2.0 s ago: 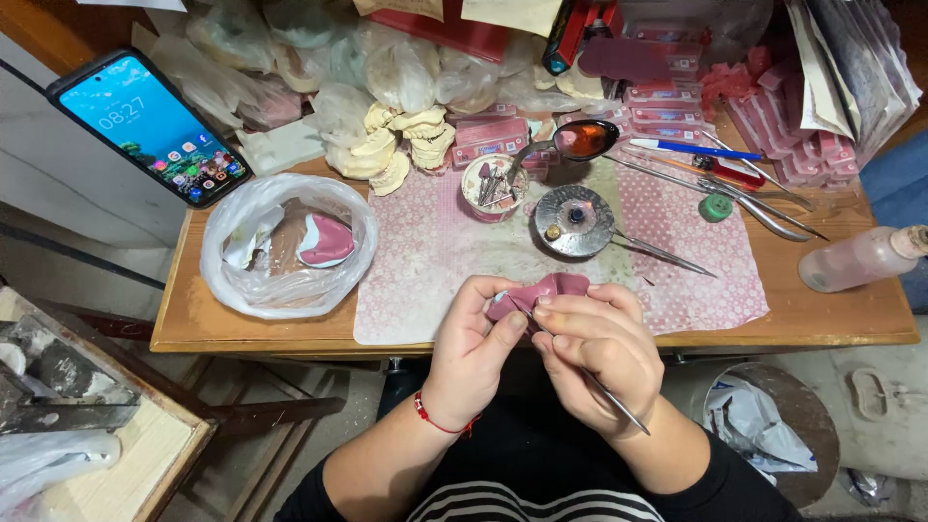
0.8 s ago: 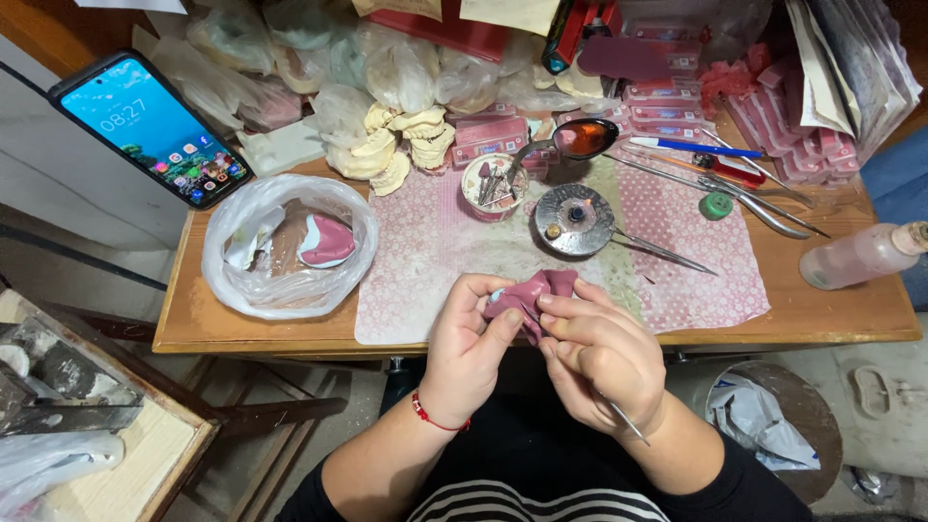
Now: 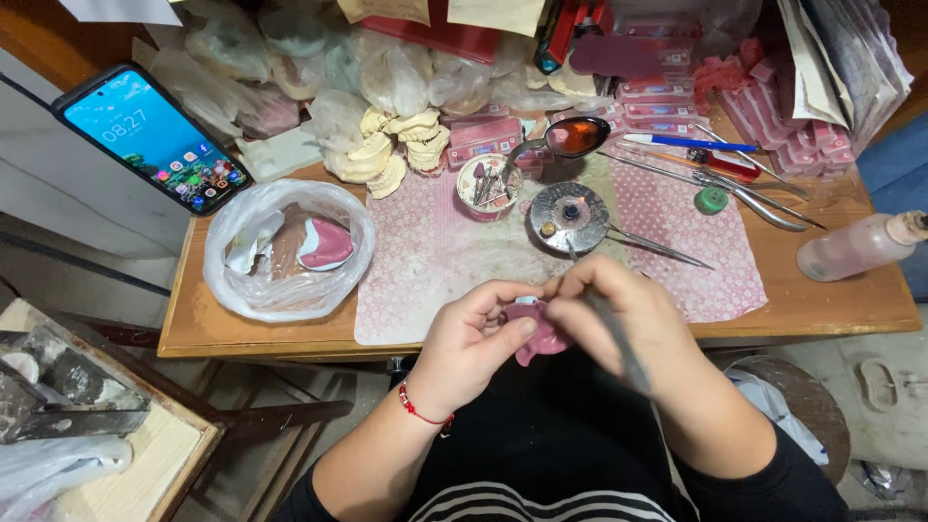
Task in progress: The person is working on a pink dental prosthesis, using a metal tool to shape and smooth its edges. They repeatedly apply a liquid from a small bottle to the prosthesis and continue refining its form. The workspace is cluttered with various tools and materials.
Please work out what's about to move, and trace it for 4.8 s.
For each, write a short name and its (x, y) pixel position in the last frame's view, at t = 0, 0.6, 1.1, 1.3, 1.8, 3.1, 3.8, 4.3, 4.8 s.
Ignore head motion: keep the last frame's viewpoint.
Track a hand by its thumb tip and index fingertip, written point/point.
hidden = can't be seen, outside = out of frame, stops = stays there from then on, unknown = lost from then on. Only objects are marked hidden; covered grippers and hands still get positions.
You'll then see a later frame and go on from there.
pink wax dental prosthesis on pale blue cast: (534, 328) (547, 370) (552, 337) (565, 330) (567, 332) (552, 319) (545, 317) (551, 311) (577, 331)
metal scalpel: (615, 331) (645, 345) (735, 326) (662, 368) (620, 334) (601, 327) (589, 304) (604, 296) (658, 335)
triangular pink wax offcut: hidden (566, 310) (701, 261) (709, 257) stops
left hand: (537, 325)/(541, 291) (534, 354)/(545, 326) (532, 348)/(529, 320) (551, 348)/(545, 319) (558, 356)/(550, 333) (563, 397)/(544, 334) (544, 340)/(550, 331) (562, 382)/(561, 292) (584, 349)/(603, 285)
right hand: (559, 299)/(559, 288) (559, 312)/(601, 310) (715, 267)/(739, 306) (601, 344)/(647, 325) (575, 335)/(617, 297) (560, 302)/(589, 289) (554, 295)/(581, 269) (550, 297)/(591, 266) (599, 307)/(637, 295)

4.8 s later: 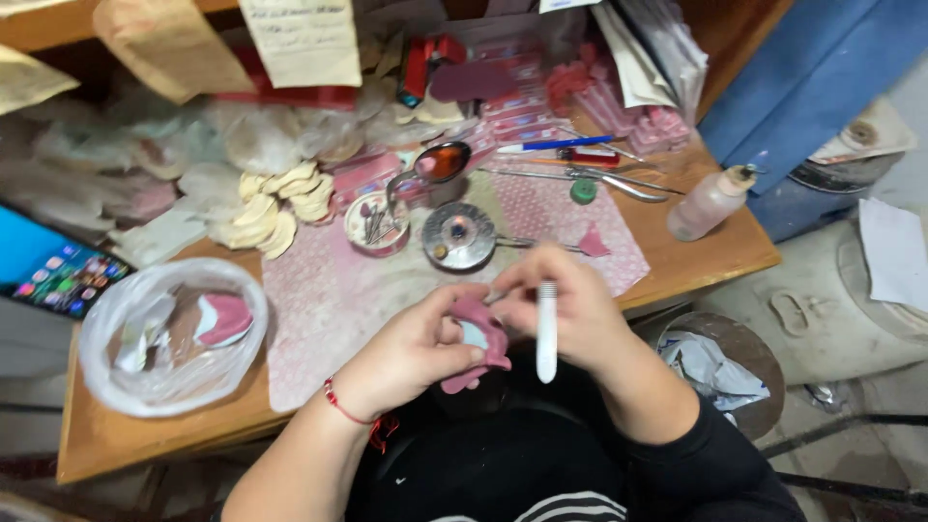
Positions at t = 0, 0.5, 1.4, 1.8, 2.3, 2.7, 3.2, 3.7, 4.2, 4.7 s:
pink wax dental prosthesis on pale blue cast: (477, 341) (430, 315) (400, 317) (418, 325) (431, 327) (432, 329) (430, 333) (431, 335) (430, 338) (437, 350)
metal scalpel: (547, 325) (717, 235) (530, 368) (629, 316) (739, 263) (566, 365) (560, 371) (545, 375) (546, 379) (550, 382)
small translucent bottle with torch nozzle: (708, 204) (704, 200) (475, 342) (589, 280) (670, 215) stops
left hand: (485, 356)/(494, 291) (437, 329)/(438, 300) (382, 304)/(415, 292) (430, 334)/(429, 308) (441, 338)/(437, 311) (441, 341)/(441, 307) (437, 349)/(438, 312) (438, 349)/(441, 313) (439, 347)/(443, 317) (445, 357)/(447, 324)
right hand: (491, 313)/(521, 293) (678, 208)/(740, 211) (477, 376)/(526, 348) (577, 307)/(630, 292) (731, 249)/(756, 239) (535, 358)/(527, 336) (504, 361)/(494, 347) (489, 376)/(504, 369) (483, 379)/(499, 375) (489, 384)/(508, 383)

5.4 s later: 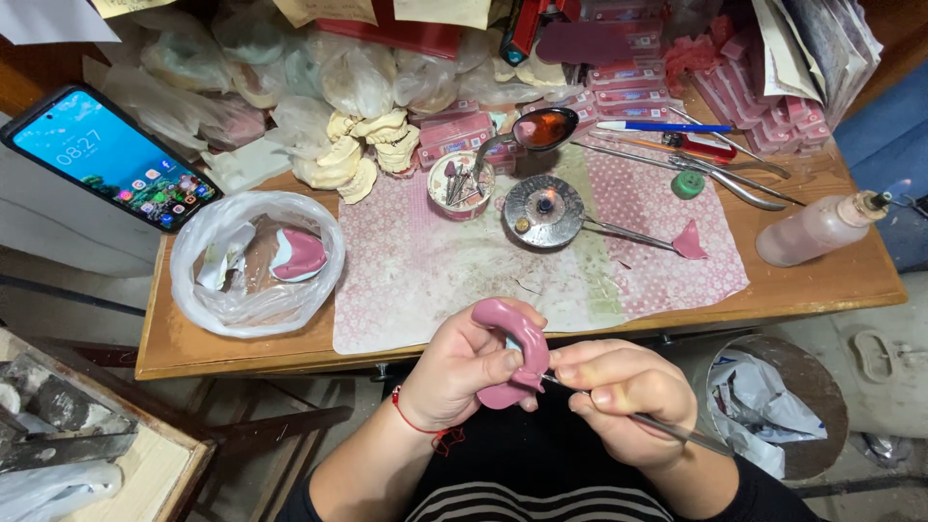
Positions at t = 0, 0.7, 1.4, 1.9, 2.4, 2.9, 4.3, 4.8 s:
pink wax dental prosthesis on pale blue cast: (515, 349) (509, 336) (501, 290) (497, 290) (499, 306) (514, 308) (511, 310) (507, 313)
metal scalpel: (641, 418) (694, 390) (699, 347) (610, 368) (727, 335) (849, 302) (599, 392) (602, 382)
small translucent bottle with torch nozzle: (815, 231) (815, 231) (668, 301) (567, 333) (697, 285) (806, 228) stops
left hand: (518, 360)/(539, 328) (521, 345)/(528, 329) (462, 276)/(495, 244) (445, 273)/(491, 245) (512, 315)/(499, 271) (526, 313)/(522, 273) (524, 315)/(518, 273) (518, 317)/(510, 277)
right hand: (575, 406)/(597, 406) (637, 374)/(665, 374) (641, 328)/(704, 318) (546, 360)/(606, 352) (671, 307)/(740, 307) (831, 248)/(891, 253) (553, 358)/(567, 363) (550, 355)/(571, 362)

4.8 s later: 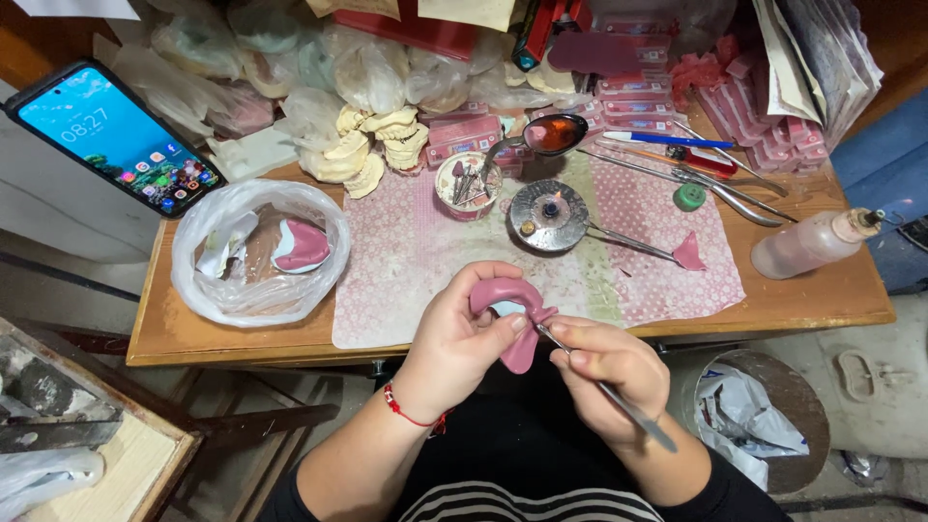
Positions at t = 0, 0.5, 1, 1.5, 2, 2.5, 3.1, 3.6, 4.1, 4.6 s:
pink wax dental prosthesis on pale blue cast: (513, 315) (511, 319) (511, 322) (515, 334) (516, 306) (541, 328) (530, 328) (517, 326) (514, 329) (504, 326)
metal scalpel: (606, 387) (616, 370) (620, 372) (625, 382) (639, 363) (616, 345) (631, 375) (576, 405) (570, 414) (566, 409)
left hand: (524, 319)/(518, 278) (522, 325)/(517, 283) (520, 332)/(517, 286) (516, 344)/(529, 294) (523, 318)/(508, 275) (533, 338)/(529, 288) (523, 323)/(524, 279) (513, 324)/(514, 270) (513, 324)/(514, 271) (502, 326)/(502, 275)
right hand: (555, 358)/(577, 365) (568, 360)/(593, 363) (573, 365)/(597, 366) (586, 381)/(607, 377) (604, 312)/(598, 313) (552, 336)/(583, 314) (593, 352)/(573, 324) (531, 365)/(547, 368) (528, 364)/(542, 370) (522, 359)/(540, 370)

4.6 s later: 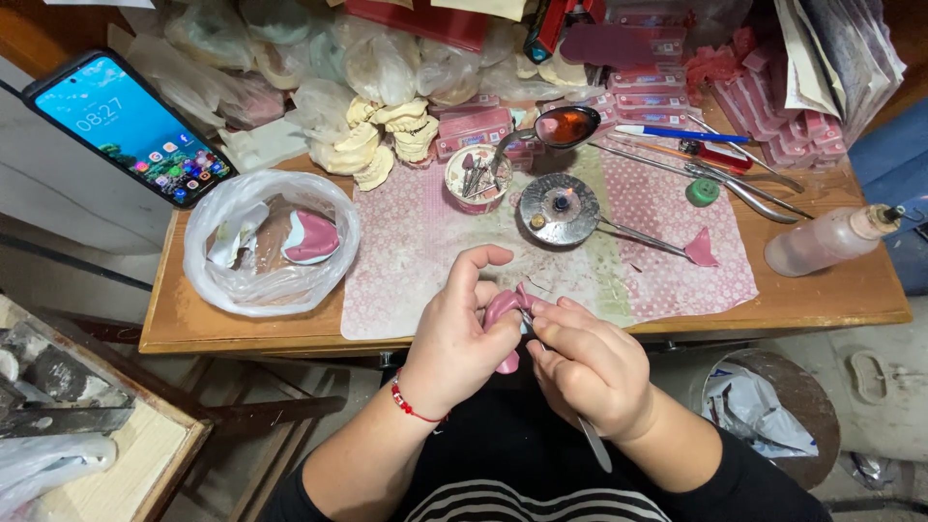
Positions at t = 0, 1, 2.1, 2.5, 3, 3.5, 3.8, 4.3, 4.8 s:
pink wax dental prosthesis on pale blue cast: (513, 319) (521, 341) (541, 357) (540, 361) (531, 354) (550, 350) (568, 354) (595, 364) (598, 372)
metal scalpel: (574, 403) (607, 419) (668, 348) (616, 363) (604, 392) (763, 361) (912, 436) outside (736, 409)
tiny pink wax scrap: hidden hidden hidden hidden hidden (677, 313) (836, 376) hidden hidden
left hand: (511, 319)/(511, 268) (517, 343)/(530, 286) (532, 359)/(541, 307) (536, 355)/(546, 345) (530, 342)/(536, 335) (546, 345)/(548, 344) (571, 353)/(568, 339) (598, 366)/(603, 353) (602, 377)/(607, 356)
right hand: (530, 352)/(549, 363) (557, 374)/(578, 378) (610, 338)/(581, 326) (561, 348)/(582, 368) (558, 389)/(569, 380) (688, 316)/(750, 334) (850, 387)/(900, 393) (902, 441)/(925, 442) (657, 389)/(687, 377)

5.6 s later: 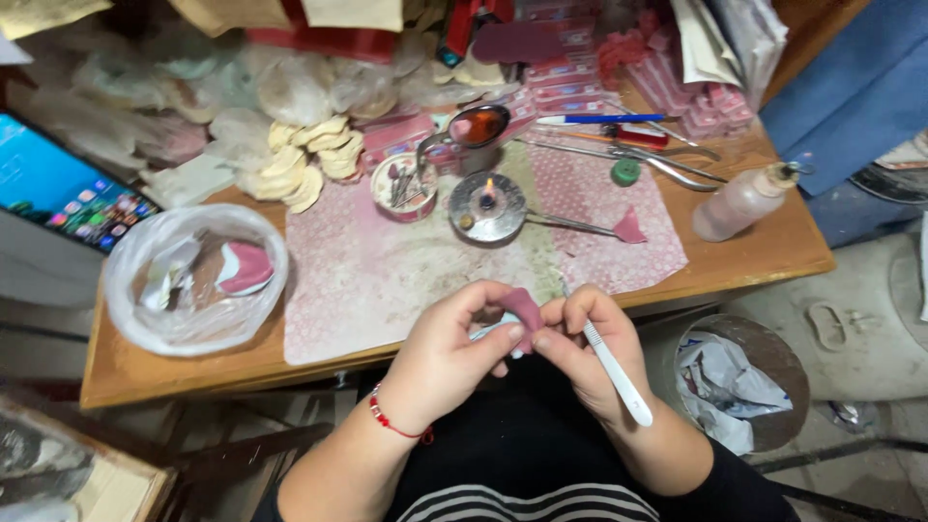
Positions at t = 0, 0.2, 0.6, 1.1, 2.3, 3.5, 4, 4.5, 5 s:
pink wax dental prosthesis on pale blue cast: (513, 319) (494, 300) (491, 288) (474, 290) (469, 275) (487, 316) stops
metal scalpel: (609, 362) (716, 326) (737, 267) (578, 349) (580, 395) (602, 339) (583, 365) (577, 357) (572, 354)
small translucent bottle with torch nozzle: (741, 203) (741, 203) (723, 209) (536, 305) (527, 346) (707, 199) stops
left hand: (527, 330)/(530, 302) (493, 312)/(499, 292) (485, 301)/(491, 267) (472, 304)/(445, 227) (466, 292)/(449, 229) (491, 318)/(502, 297) (488, 322)/(497, 306) (490, 324)/(498, 306) (492, 321)/(492, 296)
right hand: (527, 336)/(569, 331) (666, 248)/(702, 294) (696, 221)/(760, 231) (522, 337)/(575, 321) (523, 371)/(572, 373) (557, 328)/(548, 307) (517, 337)/(534, 337) (513, 336)/(534, 342) (519, 336)/(540, 342)

